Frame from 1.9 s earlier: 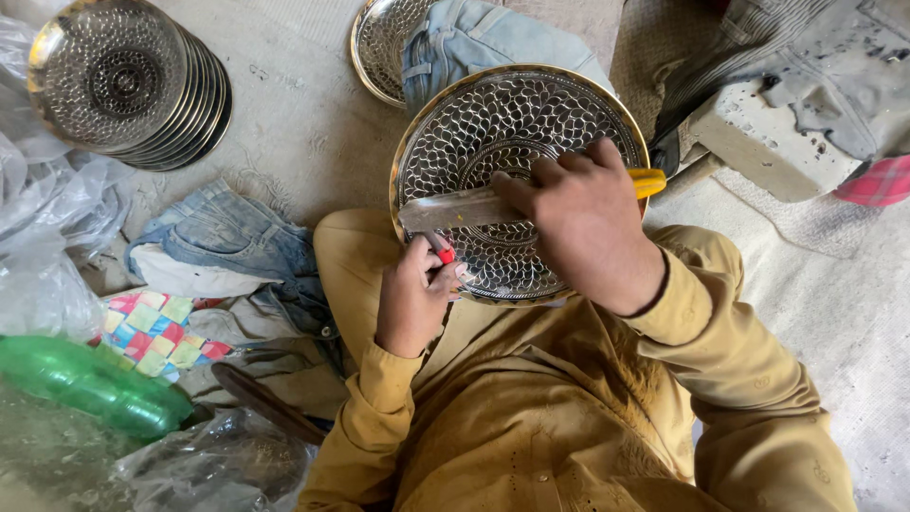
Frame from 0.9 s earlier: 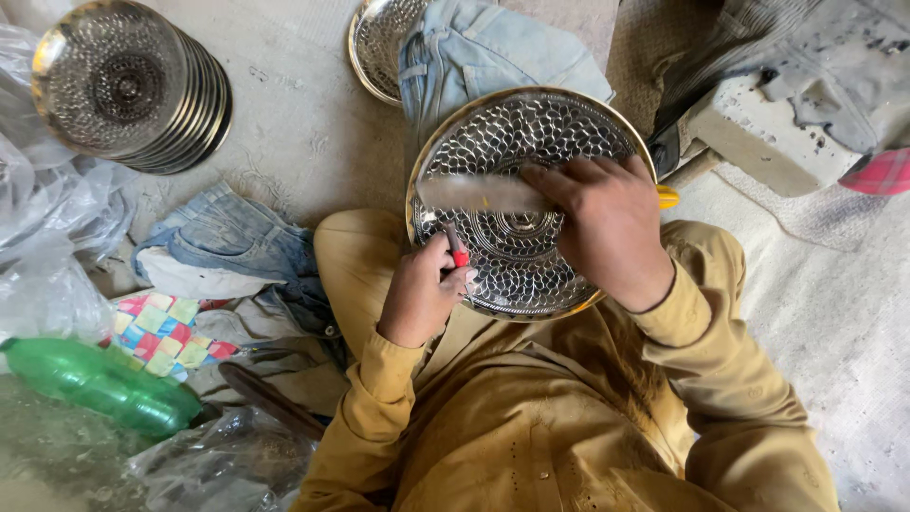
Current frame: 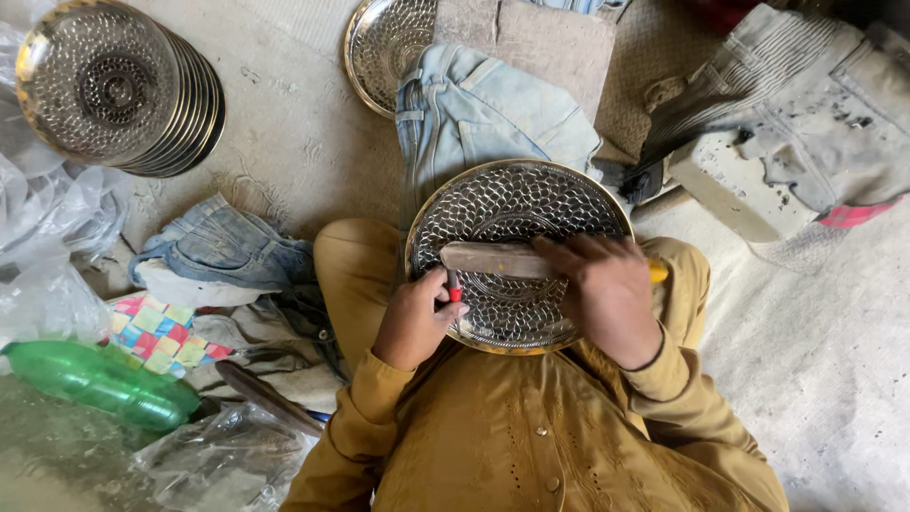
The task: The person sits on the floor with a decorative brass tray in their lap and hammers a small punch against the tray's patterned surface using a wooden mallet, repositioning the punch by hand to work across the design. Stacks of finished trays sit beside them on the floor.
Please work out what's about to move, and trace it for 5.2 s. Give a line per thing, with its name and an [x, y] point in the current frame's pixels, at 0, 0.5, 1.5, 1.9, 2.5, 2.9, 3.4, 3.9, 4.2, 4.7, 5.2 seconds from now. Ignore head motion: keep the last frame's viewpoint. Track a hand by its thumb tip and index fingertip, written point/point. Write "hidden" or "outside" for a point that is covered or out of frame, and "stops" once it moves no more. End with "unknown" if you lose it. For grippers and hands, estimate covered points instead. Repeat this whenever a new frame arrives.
patterned brass tray: [519, 256] [516, 258] [516, 188] [503, 184] [505, 196] stops
wooden mallet stick with yellow handle: [552, 262] [592, 240] [666, 200] [657, 196] [661, 364] [597, 344] [533, 275] [468, 292] [463, 282] [470, 276] [455, 278]
small metal punch with red band: [454, 287] [446, 282] [373, 197] [373, 196] [383, 237] [368, 209] [386, 248] hidden hidden hidden hidden
left hand: [465, 304]/[456, 282] [461, 297]/[449, 285] [383, 197]/[376, 179] [386, 196]/[377, 181] [398, 238]/[386, 229] [380, 208]/[367, 197] [410, 245]/[389, 244] [412, 248]/[385, 238] [413, 246]/[400, 237] [414, 248]/[397, 231] [419, 246]/[409, 238]
right hand: [571, 278]/[536, 233] [611, 279]/[611, 233] [610, 220]/[630, 214] [590, 214]/[610, 191] [571, 333]/[588, 312] [525, 304]/[538, 298] [553, 340]/[570, 277] [531, 341]/[533, 290] [528, 325]/[514, 286] [515, 321]/[500, 287] [510, 324]/[492, 288]

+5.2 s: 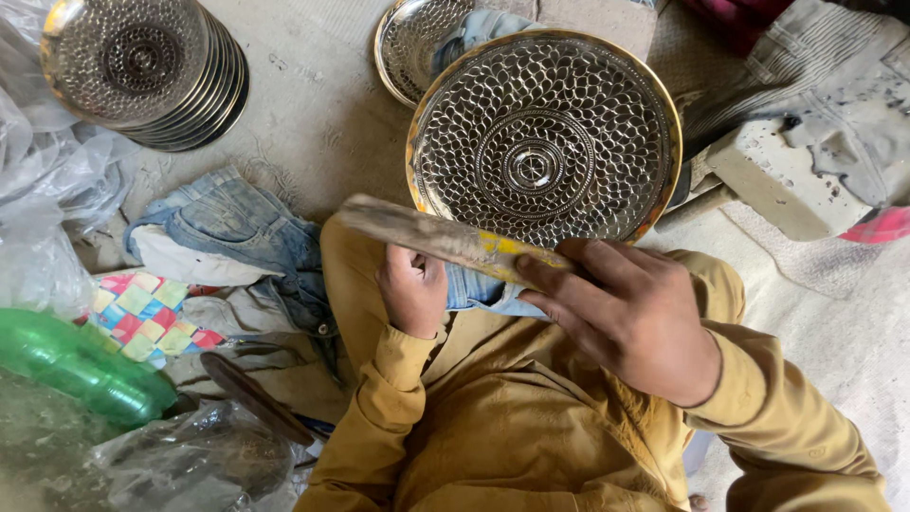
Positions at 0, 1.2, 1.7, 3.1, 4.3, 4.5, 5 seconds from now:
wooden mallet stick with yellow handle: [481, 252] [492, 228] [511, 218] [541, 160] [624, 323] [592, 229] [497, 248]
small metal punch with red band: hidden [426, 243] [438, 220] [460, 203] [381, 174] [394, 222] hidden
left hand: [433, 241]/[423, 231] [447, 234]/[434, 226] [459, 226]/[443, 217] [476, 224]/[459, 211] [396, 178]/[384, 170] [416, 220]/[398, 217] [424, 239]/[405, 228]
right hand: [537, 308]/[522, 261] [528, 279]/[526, 233] [533, 261]/[536, 221] [576, 214]/[590, 188] [545, 314]/[561, 290] [572, 308]/[602, 271] [557, 312]/[574, 250]

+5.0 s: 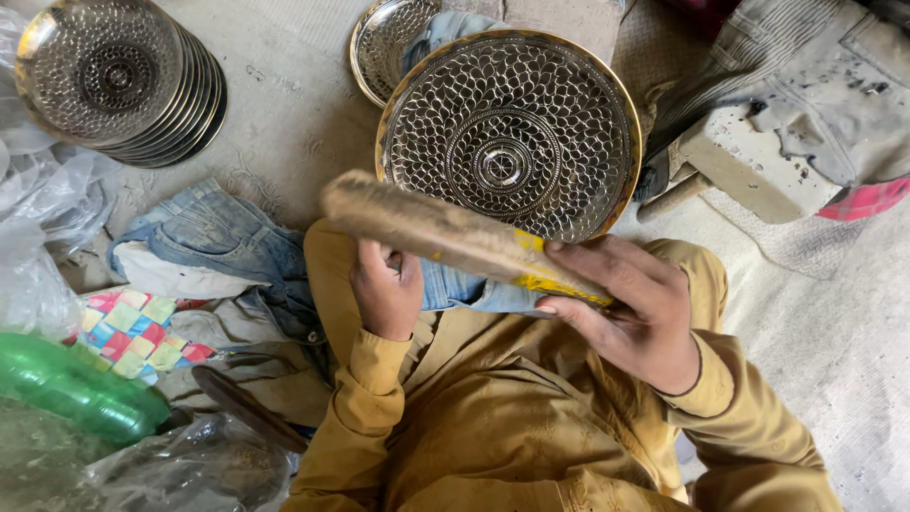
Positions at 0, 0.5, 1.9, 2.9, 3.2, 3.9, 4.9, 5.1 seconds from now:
wooden mallet stick with yellow handle: [476, 246] [473, 255] [463, 244] [485, 170] [505, 192] [514, 179] [534, 180] [589, 298]
small metal punch with red band: hidden hidden hidden [423, 206] [432, 208] [437, 204] [381, 213] [384, 209]
left hand: [410, 241]/[390, 231] [414, 248]/[396, 235] [428, 239]/[410, 221] [447, 220]/[427, 214] [449, 222]/[437, 210] [456, 225]/[447, 213] [411, 221]/[398, 215] [395, 213]/[387, 197]
right hand: [538, 306]/[551, 243] [527, 301]/[503, 256] [504, 293]/[492, 245] [519, 229]/[534, 193] [530, 217]/[540, 191] [538, 210]/[545, 187] [577, 271]/[599, 208] [524, 306]/[531, 298]

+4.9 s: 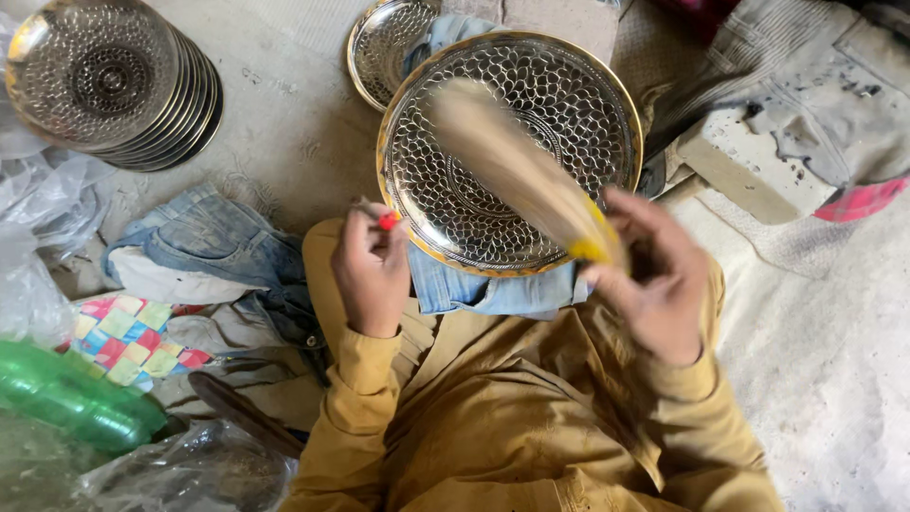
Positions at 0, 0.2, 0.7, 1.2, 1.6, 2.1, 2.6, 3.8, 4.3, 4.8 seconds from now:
wooden mallet stick with yellow handle: [533, 182] [588, 299] [530, 234] [482, 256] [471, 264] [457, 260] [473, 240] [504, 200] [506, 151] [517, 179]
small metal punch with red band: [380, 216] [382, 211] [380, 234] hidden hidden hidden hidden [425, 212] [434, 208] [440, 208]
left hand: [409, 223]/[396, 218] [394, 215]/[385, 200] [404, 234]/[381, 228] [405, 242]/[388, 229] [409, 249]/[392, 239] [415, 248]/[396, 240] [424, 234]/[405, 228] [446, 226]/[426, 219] [453, 225]/[439, 215] [454, 228]/[445, 217]
right hand: [577, 273]/[598, 209] [523, 308]/[530, 300] [548, 320]/[569, 272] [532, 308]/[530, 260] [520, 314]/[519, 279] [507, 309]/[504, 272] [503, 288]/[505, 246] [523, 234]/[534, 204] [537, 201]/[553, 183] [547, 201]/[557, 187]

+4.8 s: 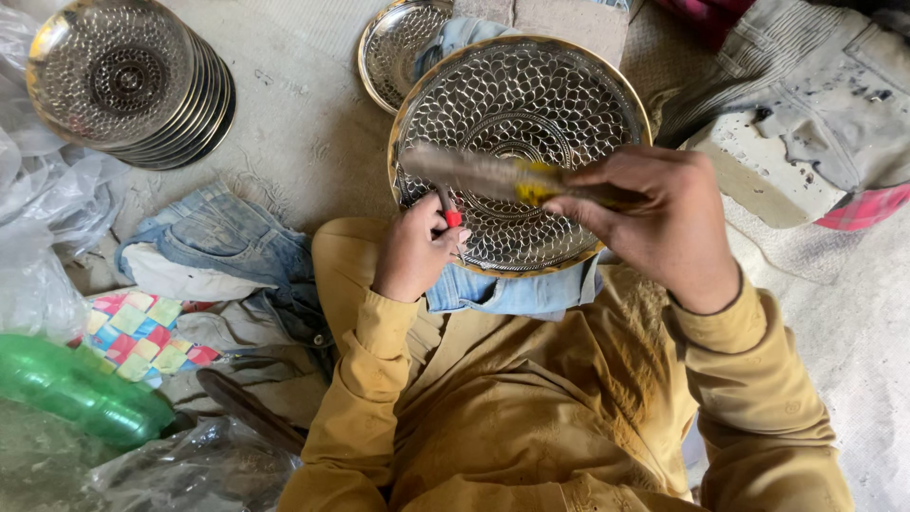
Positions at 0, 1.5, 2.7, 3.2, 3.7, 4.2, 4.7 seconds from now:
wooden mallet stick with yellow handle: [526, 181] [522, 236] [473, 263] [486, 232] [476, 191] [509, 198] [522, 167]
small metal punch with red band: [448, 209] [397, 246] hidden [417, 239] [423, 220] [434, 215] [443, 210]
left hand: [461, 229]/[452, 219] [423, 248]/[401, 245] [421, 255]/[408, 239] [434, 240]/[418, 225] [446, 232]/[425, 225] [454, 230]/[435, 215] [458, 231]/[441, 216]
right hand: [556, 202]/[566, 189] [565, 298]/[584, 255] [529, 317]/[534, 268] [520, 280]/[523, 242] [518, 246]/[530, 195] [535, 228]/[541, 204] [554, 208]/[568, 184]

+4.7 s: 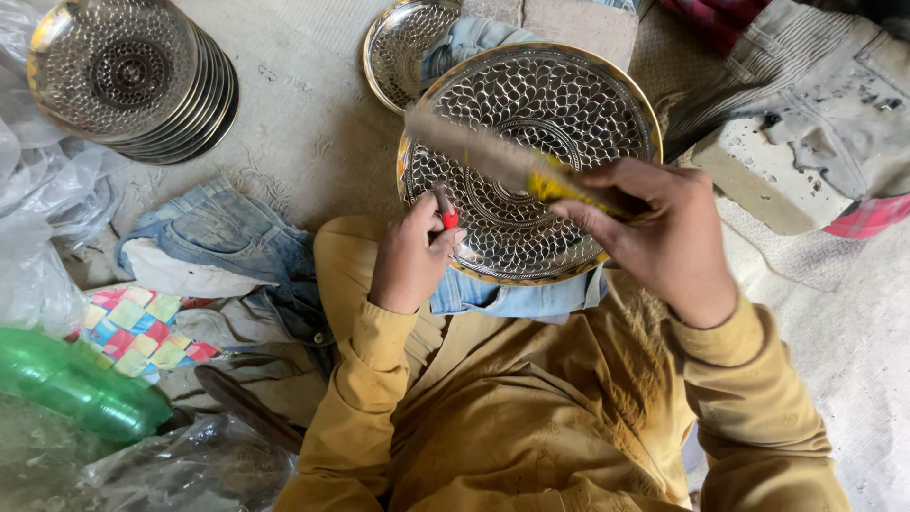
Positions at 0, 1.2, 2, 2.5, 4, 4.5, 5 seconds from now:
wooden mallet stick with yellow handle: [529, 169] [555, 198] [562, 236] [494, 275] [473, 240] [497, 231] [498, 183]
small metal punch with red band: [446, 210] [391, 214] [398, 254] hidden [418, 252] [428, 240] [435, 225]
left hand: [461, 231]/[445, 217] [418, 224]/[405, 217] [423, 254]/[400, 249] [419, 264]/[406, 253] [435, 250]/[420, 241] [447, 242]/[432, 235] [459, 239]/[437, 234]
right hand: [560, 211]/[574, 187] [609, 278]/[636, 220] [574, 321]/[593, 260] [556, 331]/[554, 284] [526, 304]/[525, 256] [526, 276]/[529, 242] [536, 241]/[542, 208]

